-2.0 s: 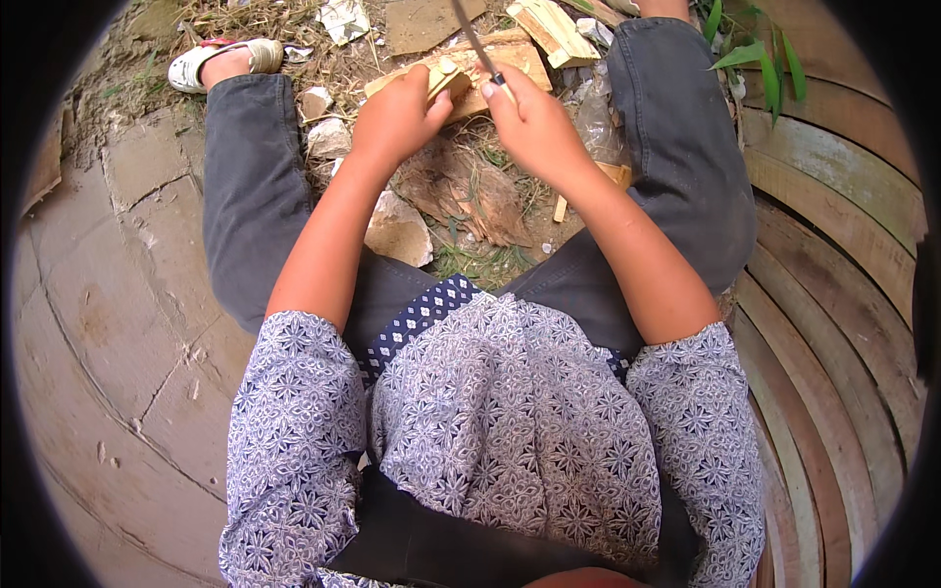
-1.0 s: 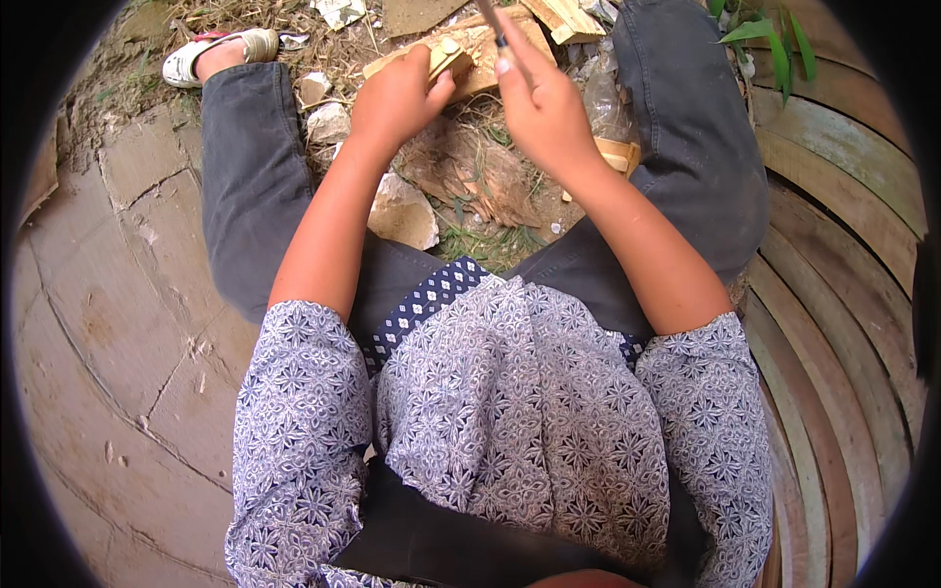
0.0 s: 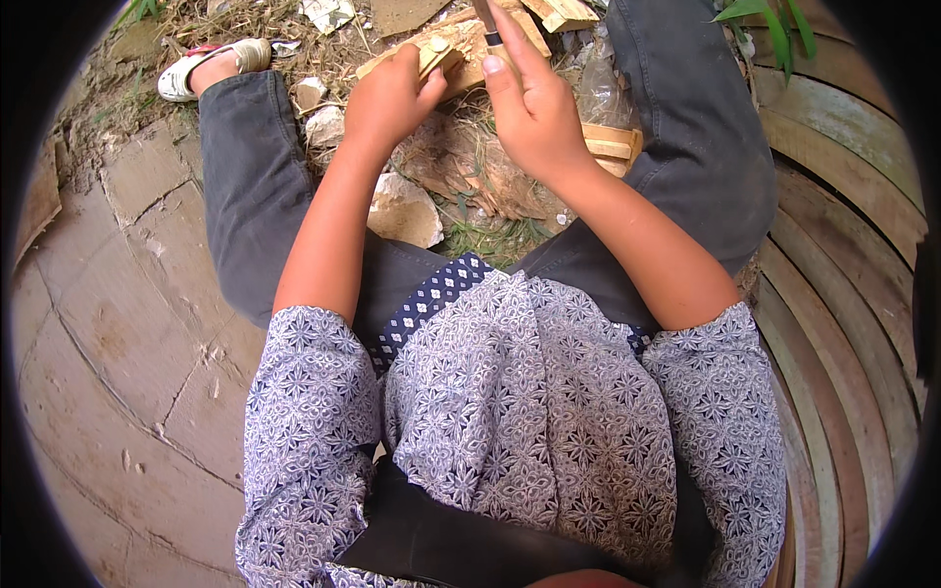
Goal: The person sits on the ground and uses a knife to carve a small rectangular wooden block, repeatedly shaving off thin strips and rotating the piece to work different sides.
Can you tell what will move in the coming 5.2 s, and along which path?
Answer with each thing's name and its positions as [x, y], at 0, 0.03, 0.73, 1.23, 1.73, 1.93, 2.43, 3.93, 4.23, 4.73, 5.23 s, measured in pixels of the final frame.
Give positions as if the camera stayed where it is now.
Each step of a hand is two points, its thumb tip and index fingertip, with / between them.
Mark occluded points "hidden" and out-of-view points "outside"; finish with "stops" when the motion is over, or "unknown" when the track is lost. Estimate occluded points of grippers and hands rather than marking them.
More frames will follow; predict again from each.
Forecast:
knife with wooden handle: [491, 34] [495, 32] [471, 66] [476, 68] [482, 42] [467, 47] [514, 32] [476, 99] [480, 108] [486, 80] [477, 110]
small rectangular wooden block: [435, 59] [438, 57] [430, 59] [431, 56] [429, 57] [425, 59] [408, 49] [427, 76] stops
left hand: [441, 74]/[412, 70] [442, 72]/[412, 68] [440, 70]/[409, 67] [440, 69]/[411, 65] [433, 72]/[404, 70] [431, 76]/[401, 73] [416, 81]/[393, 71] [458, 94]/[402, 43] stops
right hand: [487, 78]/[484, 28] [487, 74]/[486, 19] [486, 99]/[476, 58] [488, 94]/[483, 53] [473, 83]/[469, 35] [463, 80]/[462, 29] [510, 49]/[504, 38] [492, 133]/[489, 105] [483, 133]/[481, 105] [494, 99]/[491, 89] [486, 125]/[486, 118]

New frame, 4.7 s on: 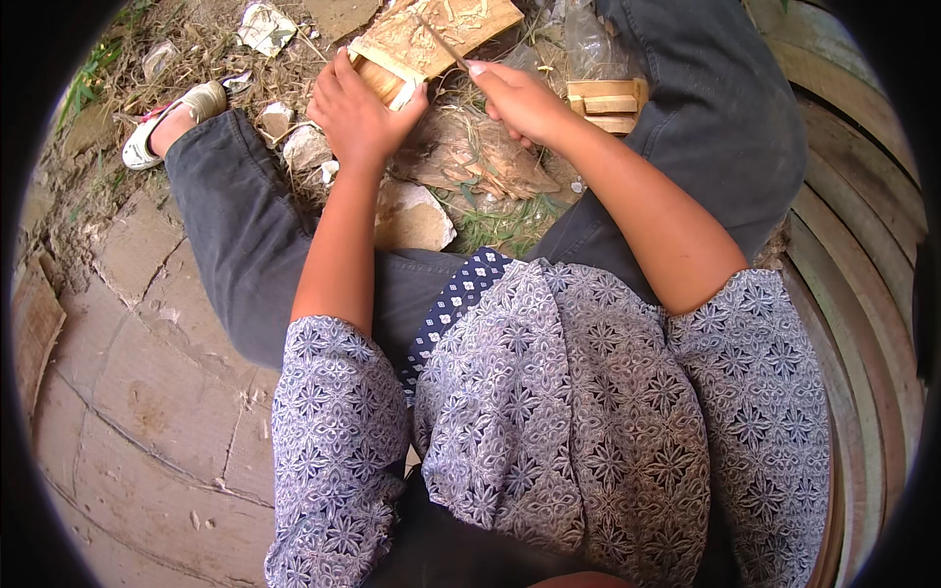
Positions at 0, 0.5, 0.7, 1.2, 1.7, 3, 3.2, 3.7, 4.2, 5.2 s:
knife with wooden handle: [457, 57] [456, 91] [455, 91] [440, 76] [439, 74] [438, 78] [442, 78] [440, 72] [448, 55] [440, 77]
right hand: [471, 77]/[466, 64] [471, 107]/[468, 97] [470, 103]/[469, 96] [445, 79]/[446, 77] [452, 84]/[452, 78] [450, 88]/[454, 84] [452, 87]/[458, 87] [448, 75]/[455, 85] [462, 70]/[466, 68] [453, 98]/[449, 86]

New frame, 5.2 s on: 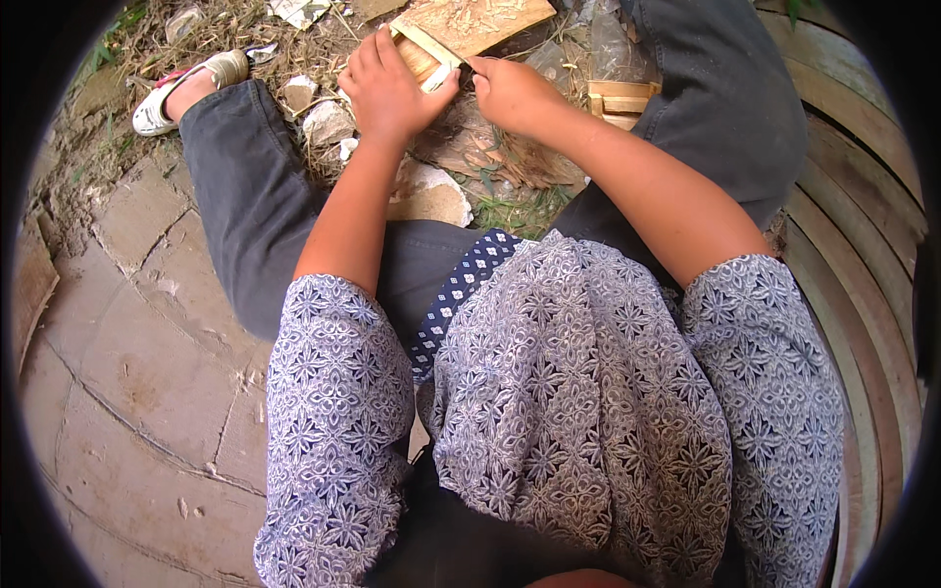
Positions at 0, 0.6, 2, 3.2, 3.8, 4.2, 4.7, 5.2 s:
knife with wooden handle: [466, 62] [487, 31] hidden [480, 82] [406, 45] [372, 7] [401, 19] [436, 51]
small rectangular wooden block: [421, 56] [418, 55] [424, 54] [418, 54] [425, 65] [429, 74] [429, 81] [410, 49]
right hand: [478, 83]/[473, 72] [519, 49]/[488, 13] outside [470, 90]/[473, 85] [388, 42]/[407, 48] [358, 14]/[381, 19] [376, 21]/[406, 36] [404, 47]/[431, 60]

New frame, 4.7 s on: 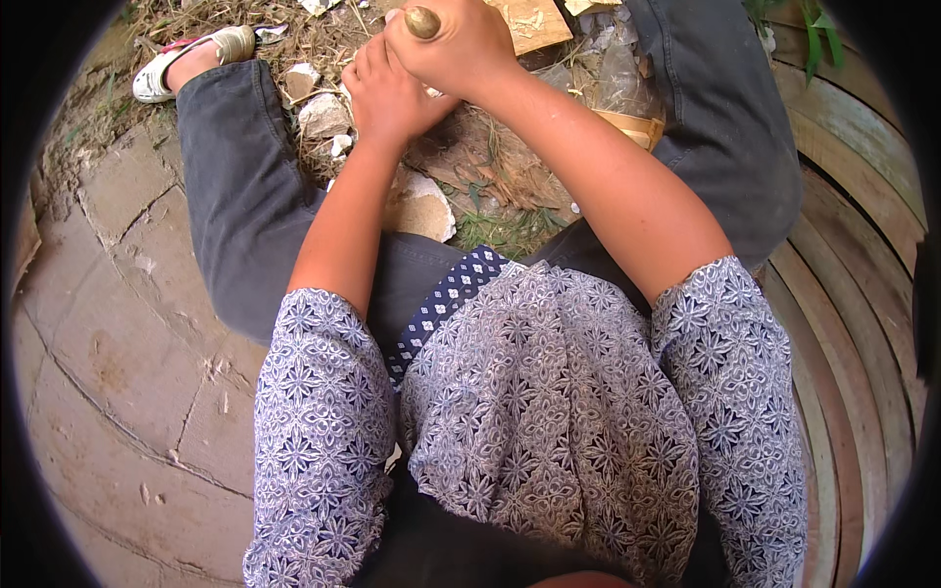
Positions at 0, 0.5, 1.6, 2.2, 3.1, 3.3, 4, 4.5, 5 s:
knife with wooden handle: [421, 25] [449, 63] [472, 80] [495, 46] [477, 40] [462, 24] [458, 48] [441, 46] [470, 59]
small rectangular wooden block: [434, 90] [421, 54] [434, 62] [437, 59] [424, 55] [427, 56] [428, 55] [415, 52] [426, 57]
right hand: [397, 23]/[422, 43] [419, 55]/[442, 71] [452, 79]/[467, 91] [466, 39]/[469, 55] [449, 37]/[450, 47] [437, 17]/[437, 26] [440, 51]/[453, 64] [416, 41]/[432, 49] [453, 48]/[469, 63]

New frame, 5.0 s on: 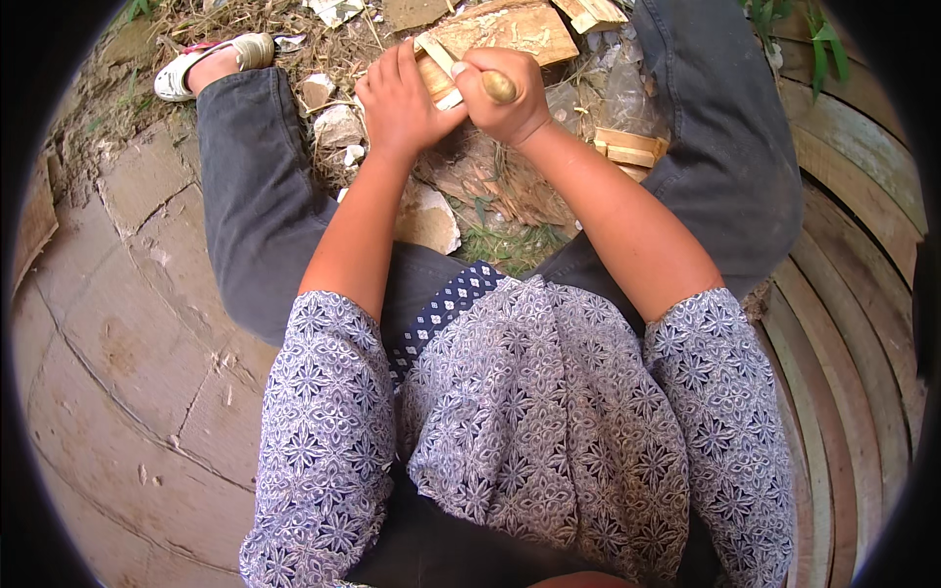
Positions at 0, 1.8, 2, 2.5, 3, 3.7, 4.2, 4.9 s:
knife with wooden handle: [478, 76] [474, 86] [456, 84] [488, 63] [465, 56] [444, 53] [470, 70] [570, 27]
left hand: [462, 93]/[409, 41] [467, 89]/[414, 39] [445, 80]/[405, 39] [460, 92]/[402, 39] [468, 95]/[409, 39] [472, 97]/[415, 39] [471, 92]/[412, 40] [463, 106]/[386, 35]
right hand: [462, 65]/[476, 80] [455, 79]/[467, 86] [430, 80]/[448, 86] [466, 61]/[473, 65] [451, 58]/[460, 61] [420, 46]/[439, 51] [449, 65]/[462, 72] outside/[576, 18]

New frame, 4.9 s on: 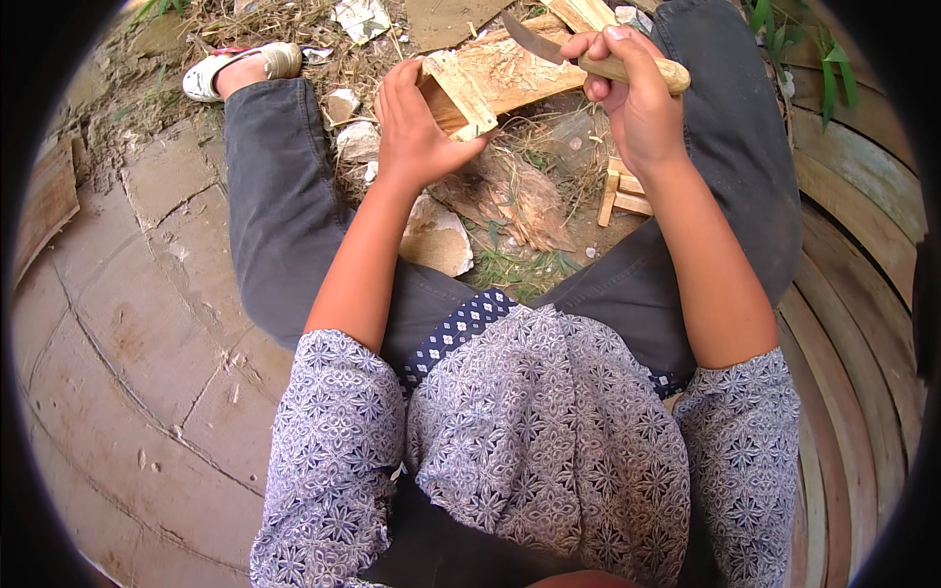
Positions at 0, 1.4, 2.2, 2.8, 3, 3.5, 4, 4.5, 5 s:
knife with wooden handle: [591, 63] [533, 77] [539, 69] [529, 84] [531, 71] [508, 118] [487, 114] [487, 123] [468, 100]
small rectangular wooden block: [453, 98] [478, 130] [462, 114] [449, 95] [441, 105] [442, 92] [446, 99] [440, 98] [424, 93]
left hand: [487, 132]/[420, 58] [490, 174]/[453, 62] [499, 170]/[432, 53] [477, 131]/[438, 55] [451, 90]/[439, 78] [456, 96]/[421, 86] [442, 117]/[418, 104] [445, 108]/[415, 104] [432, 108]/[411, 96]
right hand: [614, 37]/[597, 55] [500, 87]/[489, 90] [501, 68]/[504, 73] [497, 80]/[499, 88] [506, 72]/[514, 77] [472, 146]/[512, 146] [441, 142]/[478, 145] [445, 156]/[485, 157] [429, 131]/[469, 131]

